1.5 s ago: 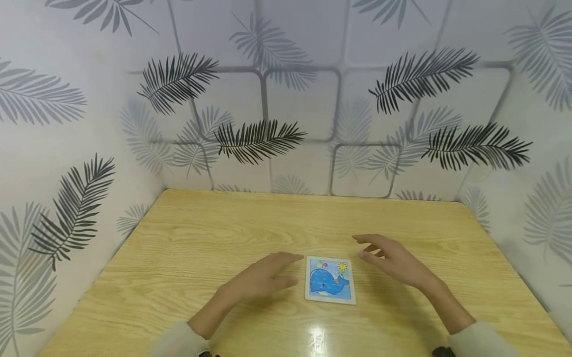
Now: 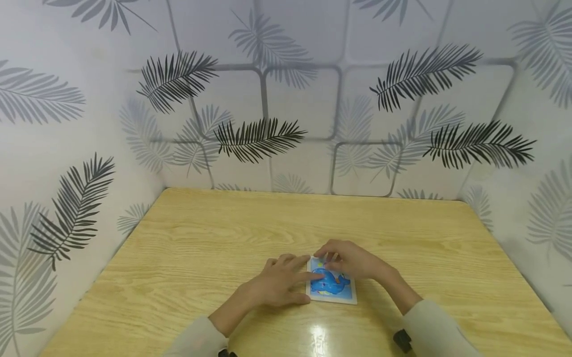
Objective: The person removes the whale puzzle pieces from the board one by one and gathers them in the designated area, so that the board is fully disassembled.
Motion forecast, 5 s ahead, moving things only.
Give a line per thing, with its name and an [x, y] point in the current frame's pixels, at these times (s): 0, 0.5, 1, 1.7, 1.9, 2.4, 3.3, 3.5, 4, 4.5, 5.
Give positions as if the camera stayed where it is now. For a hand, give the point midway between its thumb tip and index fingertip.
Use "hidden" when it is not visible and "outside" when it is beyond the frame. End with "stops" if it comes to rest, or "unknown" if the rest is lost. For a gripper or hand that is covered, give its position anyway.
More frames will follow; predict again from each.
light blue corner puzzle piece: [318, 265] [318, 265] [318, 265] [318, 265] [318, 265] [318, 264] [319, 267] [319, 265] [331, 259] [350, 259] [366, 265]
right hand: [320, 255] [317, 254] [315, 252] [316, 252] [318, 252] [317, 250] [316, 260] [317, 259] [331, 252] [349, 251] [364, 257]

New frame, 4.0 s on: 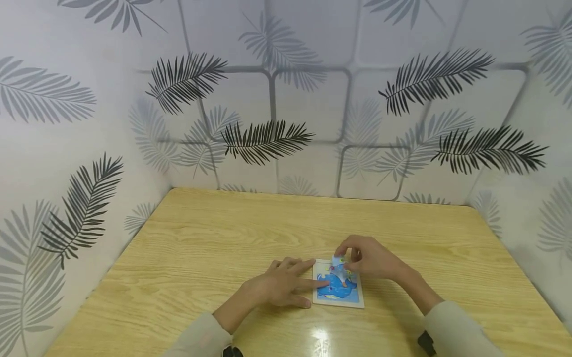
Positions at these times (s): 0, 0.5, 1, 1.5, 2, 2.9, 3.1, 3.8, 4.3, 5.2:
light blue corner puzzle piece: [338, 263] [356, 263] [373, 269] [375, 272] [374, 271] hidden hidden hidden hidden [376, 271]
puzzle piece with pink spot: [335, 270] [335, 270] [335, 270] [335, 270] [335, 270] [335, 270] [336, 268] [337, 267] [338, 262] [377, 264]
right hand: [337, 255] [355, 255] [370, 261] [371, 263] [370, 263] [336, 260] [330, 263] [331, 264] [335, 257] [373, 258]

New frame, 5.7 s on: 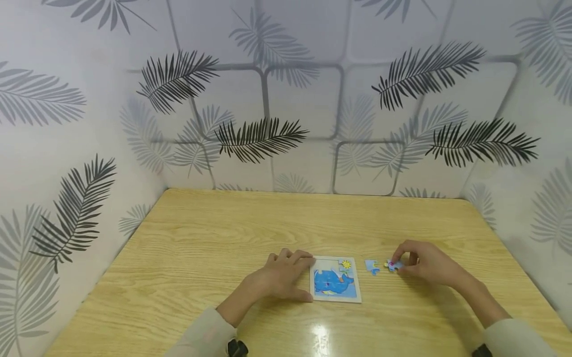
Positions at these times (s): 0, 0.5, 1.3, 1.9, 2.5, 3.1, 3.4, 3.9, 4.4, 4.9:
puzzle piece with yellow sun: [346, 265] [346, 265] [346, 265] [346, 265] [354, 261] [385, 261] [403, 263] [419, 268] stops
right hand: [388, 260] [385, 259] [342, 261] [341, 263] [350, 256] [380, 253] [395, 255] [410, 260] [405, 258] [369, 259]

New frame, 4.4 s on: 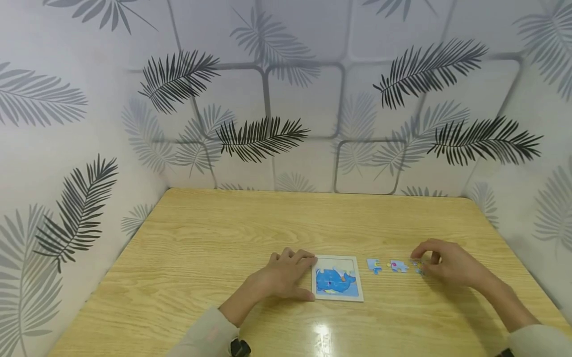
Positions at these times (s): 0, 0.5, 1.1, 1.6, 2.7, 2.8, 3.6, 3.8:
blue whale head puzzle piece: [324, 276] [324, 276] [324, 276] [324, 276] [324, 273] [324, 273] [353, 271] [362, 273]
right hand: [407, 257] [371, 258] [337, 259] [322, 266] [319, 270] [320, 270] [348, 265] [356, 266]

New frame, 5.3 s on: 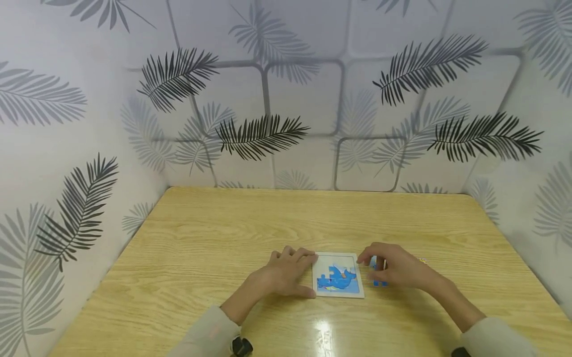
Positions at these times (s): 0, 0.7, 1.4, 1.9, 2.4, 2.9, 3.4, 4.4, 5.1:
blue whale body puzzle piece: [337, 274] [337, 274] [337, 273] [338, 272] [343, 269] [374, 266] [399, 273] [404, 282] hidden
right hand: [358, 263] [332, 266] [331, 266] [331, 266] [339, 261] [367, 260] [390, 265] [391, 271] [349, 264]

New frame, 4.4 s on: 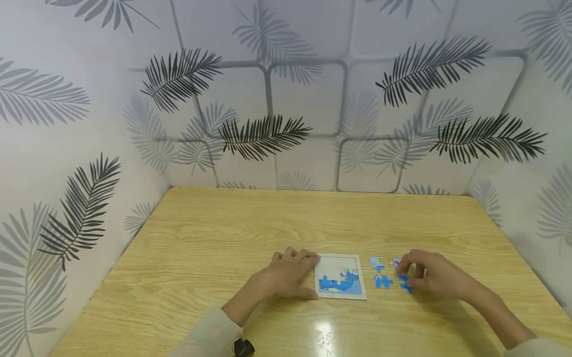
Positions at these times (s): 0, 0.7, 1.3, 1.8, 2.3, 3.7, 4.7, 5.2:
blue whale tail puzzle piece: [352, 277] [352, 277] [351, 275] [351, 275] [357, 269] [427, 282] [431, 285] hidden
right hand: [394, 272] [351, 265] [344, 268] [344, 269] [352, 263] [417, 275] [414, 272] [366, 266]

